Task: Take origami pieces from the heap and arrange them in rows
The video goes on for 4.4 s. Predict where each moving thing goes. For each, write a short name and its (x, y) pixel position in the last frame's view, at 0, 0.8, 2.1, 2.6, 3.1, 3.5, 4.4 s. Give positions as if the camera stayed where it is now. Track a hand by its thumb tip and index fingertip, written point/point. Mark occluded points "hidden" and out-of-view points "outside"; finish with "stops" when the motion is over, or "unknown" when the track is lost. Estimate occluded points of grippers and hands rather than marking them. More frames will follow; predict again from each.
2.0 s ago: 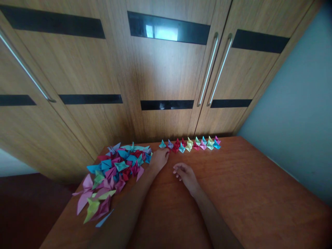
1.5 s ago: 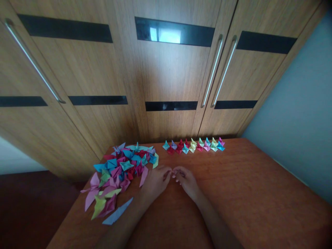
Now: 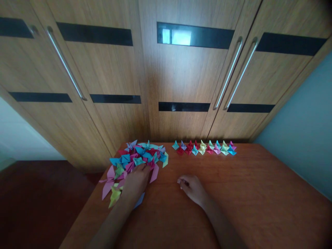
magenta origami boat: (150, 166) (179, 175) (180, 175) (179, 158) (179, 152) stops
left hand: (148, 171)/(151, 170) (173, 175)/(175, 172) (174, 177)/(176, 175) (178, 164)/(181, 164) (178, 160)/(179, 160) (178, 160)/(180, 160) (159, 165)/(161, 162)
right hand: (180, 181)/(178, 185) (185, 173)/(183, 175) (191, 168)/(187, 167) (190, 169)/(187, 168) (189, 170)/(186, 169) (188, 170)/(185, 171) (188, 172)/(185, 172)

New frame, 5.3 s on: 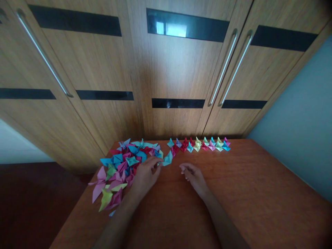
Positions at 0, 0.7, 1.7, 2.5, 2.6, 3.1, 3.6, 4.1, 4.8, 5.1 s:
light teal origami boat: (168, 160) (175, 177) (181, 162) (181, 152) stops
blue origami boat: (158, 155) (158, 155) (158, 155) (158, 155) (158, 155) (158, 155) (158, 155) (159, 156) (163, 161) (173, 175)
left hand: (160, 165)/(164, 162) (169, 177)/(172, 175) (179, 169)/(183, 168) (182, 158)/(183, 158) (183, 158)/(183, 158) (171, 169)/(173, 168) (161, 184)/(165, 183) (157, 163)/(158, 159) (157, 164)/(159, 163) (167, 175)/(171, 175)
right hand: (183, 167)/(180, 168) (179, 174)/(178, 177) (187, 165)/(185, 166) (188, 168)/(184, 168) (188, 168)/(183, 168) (190, 166)/(187, 161) (185, 166)/(184, 158) (186, 170)/(182, 167) (182, 168)/(179, 169) (178, 174)/(176, 173)

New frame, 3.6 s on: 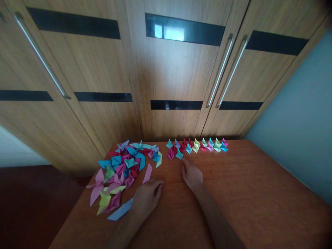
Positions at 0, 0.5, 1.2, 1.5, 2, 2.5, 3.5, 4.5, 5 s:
blue origami boat: (157, 158) (158, 158) (162, 162) (172, 176) (174, 178) (175, 178) (187, 165) (187, 157) (187, 154)
left hand: (160, 186)/(164, 184) (156, 165)/(157, 161) (156, 165)/(158, 164) (166, 177)/(170, 176) (168, 181)/(171, 178) (169, 180)/(170, 177) (184, 170)/(187, 171) (190, 157)/(189, 157) (145, 184)/(148, 179)
right hand: (184, 167)/(183, 160) (185, 171)/(181, 168) (181, 169)/(178, 170) (177, 175)/(175, 174) (178, 175)/(177, 176) (181, 171)/(178, 174) (196, 161)/(193, 162) (194, 165)/(191, 164) (185, 170)/(182, 172)

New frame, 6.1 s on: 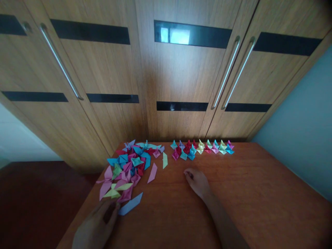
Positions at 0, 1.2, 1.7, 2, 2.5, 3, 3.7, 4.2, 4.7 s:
pink origami boat: (125, 196) (181, 176) (191, 172) (195, 168) (201, 154) (202, 153) (198, 156) stops
left hand: (116, 206)/(118, 204) (175, 176)/(179, 176) (186, 176)/(188, 174) (192, 172)/(193, 170) (204, 159)/(204, 160) (200, 156)/(202, 158) (161, 185)/(166, 182) unknown
right hand: (187, 173)/(184, 174) (184, 174)/(182, 176) (195, 166)/(192, 169) (202, 161)/(197, 163) (210, 162)/(207, 163) (209, 162)/(207, 163) (194, 168)/(191, 169) (188, 173)/(185, 175) (187, 173)/(185, 175)

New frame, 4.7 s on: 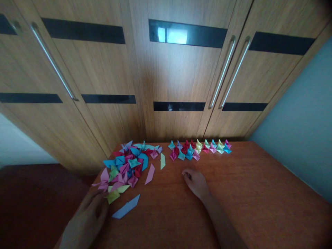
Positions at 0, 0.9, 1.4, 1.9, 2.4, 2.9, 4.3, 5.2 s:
yellow origami boat: (113, 196) (143, 190) (176, 176) (192, 161) (205, 156) stops
pink origami boat: (133, 181) (133, 181) (133, 181) (133, 181) (133, 181) (133, 181) (133, 180) (178, 169)
left hand: (105, 203)/(109, 197) (133, 196)/(136, 192) (170, 178)/(175, 175) (169, 180)/(171, 176) (170, 181)/(173, 176) (170, 183)/(175, 178) (131, 187)/(134, 182) (170, 169)/(173, 168)
right hand: (185, 174)/(183, 176) (181, 174)/(178, 176) (180, 176)/(179, 178) (198, 163)/(198, 169) (208, 159)/(209, 161) (205, 160)/(208, 160) (207, 164)/(207, 167) (195, 169)/(192, 168)

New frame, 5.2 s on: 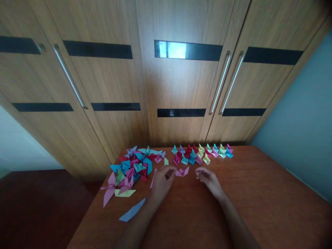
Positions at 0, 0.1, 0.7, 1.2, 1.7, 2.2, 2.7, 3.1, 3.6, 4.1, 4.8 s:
pink origami boat: (182, 172) (187, 173) (216, 157) (216, 160) stops
light teal origami boat: (140, 167) (140, 167) (140, 167) (140, 167) (140, 167) (140, 167) (140, 167) (140, 167) (141, 163) (180, 180) (186, 181)
left hand: (174, 173)/(178, 172) (179, 174)/(183, 172) (181, 176)/(183, 176) (181, 175)/(183, 177) (181, 175)/(183, 177) (181, 177)/(184, 178) (151, 169)/(153, 166) (135, 167)/(140, 163) (136, 165)/(139, 161) (174, 182)/(177, 180) (176, 186)/(178, 182)
right hand: (198, 173)/(196, 172) (196, 176)/(193, 173) (221, 162)/(220, 162) (217, 164)/(220, 165) (216, 163)/(219, 161) (213, 169)/(215, 172) (207, 172)/(208, 176) (207, 172)/(208, 177) (207, 173)/(208, 177) (195, 178)/(193, 172) (192, 182)/(191, 183)

